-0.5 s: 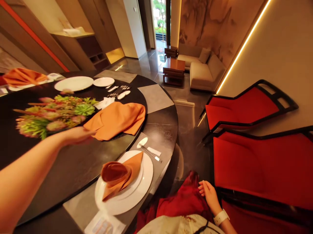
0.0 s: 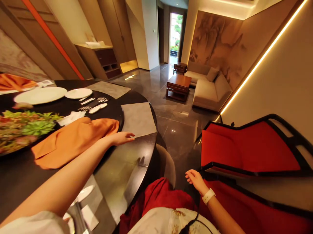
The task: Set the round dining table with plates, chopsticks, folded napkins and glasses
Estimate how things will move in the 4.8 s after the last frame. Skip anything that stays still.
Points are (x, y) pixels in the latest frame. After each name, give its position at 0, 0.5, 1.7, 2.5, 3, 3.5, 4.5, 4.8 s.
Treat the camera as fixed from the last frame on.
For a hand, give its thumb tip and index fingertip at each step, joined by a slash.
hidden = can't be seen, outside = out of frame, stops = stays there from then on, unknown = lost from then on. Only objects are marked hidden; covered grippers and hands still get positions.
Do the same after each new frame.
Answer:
large white dinner plate: (41, 96) (41, 96) (41, 96) (85, 84) (130, 95) (140, 112) (136, 117) (136, 119)
small white patterned plate: (79, 93) (79, 93) (79, 93) (79, 93) (79, 93) (79, 93) (79, 93) (99, 94)
large black lazy Susan: (34, 133) (48, 121) (28, 151) (24, 139) stops
left hand: (134, 140)/(134, 138) (122, 111)/(115, 112) (108, 141)/(100, 147) unknown
right hand: (185, 171)/(186, 175) (173, 125)/(175, 129) (108, 89)/(109, 91) (93, 83)/(95, 83) (130, 88)/(130, 91) (139, 106)/(140, 106) (130, 106)/(132, 104) (108, 102)/(111, 103)

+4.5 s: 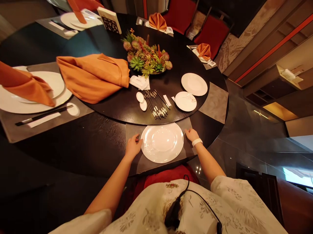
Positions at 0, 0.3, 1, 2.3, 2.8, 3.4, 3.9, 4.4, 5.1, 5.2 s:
small white patterned plate: (186, 101) (187, 99) (178, 136) (163, 137) (156, 140) stops
small white patterned plate: hidden hidden (187, 100) (187, 100) (189, 100) (212, 97) (228, 87) (213, 82) (200, 88) (200, 88)
large white dinner plate: (194, 84) (194, 84) (194, 84) (194, 84) (194, 84) (194, 84) (194, 84) (197, 90) (196, 93) (197, 93)
left hand: (142, 138)/(141, 133) (139, 141)/(136, 138) (158, 136)/(160, 135) (155, 148)/(152, 152) (174, 135)/(170, 141) (192, 108)/(188, 104) (200, 97)/(196, 96) (202, 91)/(198, 88) (194, 102)/(192, 102) (195, 102)/(192, 102)
right hand: (184, 132)/(187, 134) (188, 108)/(188, 111) (186, 124)/(188, 128) (177, 136)/(177, 134) (190, 107)/(192, 106) (213, 106)/(213, 105) (230, 95)/(228, 95) (215, 87)/(215, 87) (205, 92)/(208, 92) (205, 93)/(207, 92)

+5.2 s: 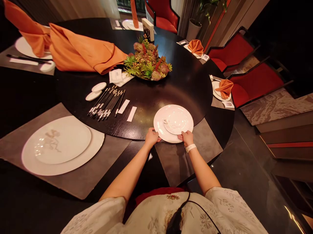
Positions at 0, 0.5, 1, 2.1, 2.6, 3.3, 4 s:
small white patterned plate: (176, 121) (174, 121) (173, 122) (192, 153) (190, 147) stops
large white dinner plate: (173, 124) (173, 124) (172, 124) (191, 154) (188, 149) stops
white oval chopstick rest: (99, 87) (99, 87) (99, 87) (99, 87) (99, 87) (99, 87) (106, 93)
large black lazy Susan: (139, 77) (139, 77) (139, 77) (139, 77) (139, 77) (148, 81) (152, 85)
left hand: (157, 132)/(156, 129) (158, 132)/(156, 130) (157, 126)/(158, 122) (176, 162)/(174, 156) (175, 159)/(173, 154) (144, 144)/(142, 141) (105, 98)/(103, 92)
right hand: (180, 131)/(184, 132) (181, 131)/(183, 131) (190, 131)/(190, 128) (209, 154)/(207, 151) (205, 147)/(203, 143) (173, 141)/(174, 133) (174, 136)/(180, 129)

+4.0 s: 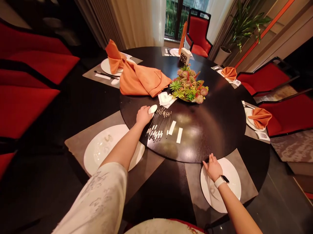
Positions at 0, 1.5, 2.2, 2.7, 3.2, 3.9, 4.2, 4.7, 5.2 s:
white oval chopstick rest: (153, 109) (150, 160) (152, 162) stops
pair of black chopsticks: hidden (162, 132) (164, 129) (160, 136) (155, 146) (135, 172) stops
slim white toothpick packet: (179, 135) (179, 135) (179, 135) (191, 136) (190, 140) (144, 178) (142, 180) (138, 181) (132, 179)
left hand: (152, 114)/(151, 108) (151, 164)/(145, 153) (161, 141)/(160, 139) (156, 150)/(154, 149) (150, 163)/(150, 162) (120, 189)/(123, 183) (122, 186)/(122, 182) (120, 188)/(122, 183) (118, 190)/(122, 184)
right hand: (204, 161)/(210, 155) (190, 153)/(191, 148) (185, 153)/(183, 151) (189, 140)/(192, 138) (190, 146)/(189, 146) (145, 181)/(146, 180) (146, 185)/(145, 183) (138, 184)/(139, 184) (129, 183)/(129, 184)

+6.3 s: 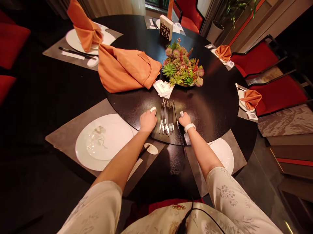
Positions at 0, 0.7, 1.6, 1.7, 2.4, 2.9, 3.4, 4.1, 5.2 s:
white oval chopstick rest: (153, 110) (158, 136) (230, 138) stops
pair of black chopsticks: (176, 115) (177, 117) (244, 151) (242, 151) (231, 149) (231, 148) (232, 150) stops
slim white toothpick packet: (182, 114) (180, 121) (246, 156) (245, 156) (236, 159) (236, 159) (238, 159) (240, 151) (236, 153)
left hand: (153, 116)/(154, 112) (158, 137)/(156, 128) (229, 138)/(227, 135) (228, 138)/(227, 135) (224, 140)/(224, 136) (224, 140)/(223, 136) (224, 140)/(224, 136) (227, 142)/(227, 138) (232, 159)/(231, 154)
right hand: (179, 119)/(181, 116) (178, 127)/(180, 125) (240, 159)/(242, 159) (240, 159)/(241, 160) (233, 162)/(233, 158) (234, 160)/(232, 159) (234, 161)/(234, 160) (236, 150)/(236, 149) (236, 154)/(234, 154)

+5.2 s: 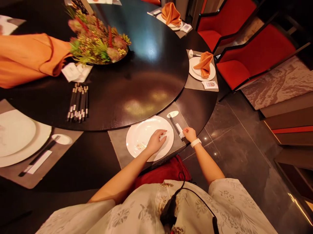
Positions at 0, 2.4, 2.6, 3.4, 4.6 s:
white wet wipe packets: (77, 72) (77, 72) (77, 72) (77, 72) (110, 170)
left hand: (165, 136)/(167, 132) outside outside (54, 162)/(62, 148) (67, 206)/(90, 184)

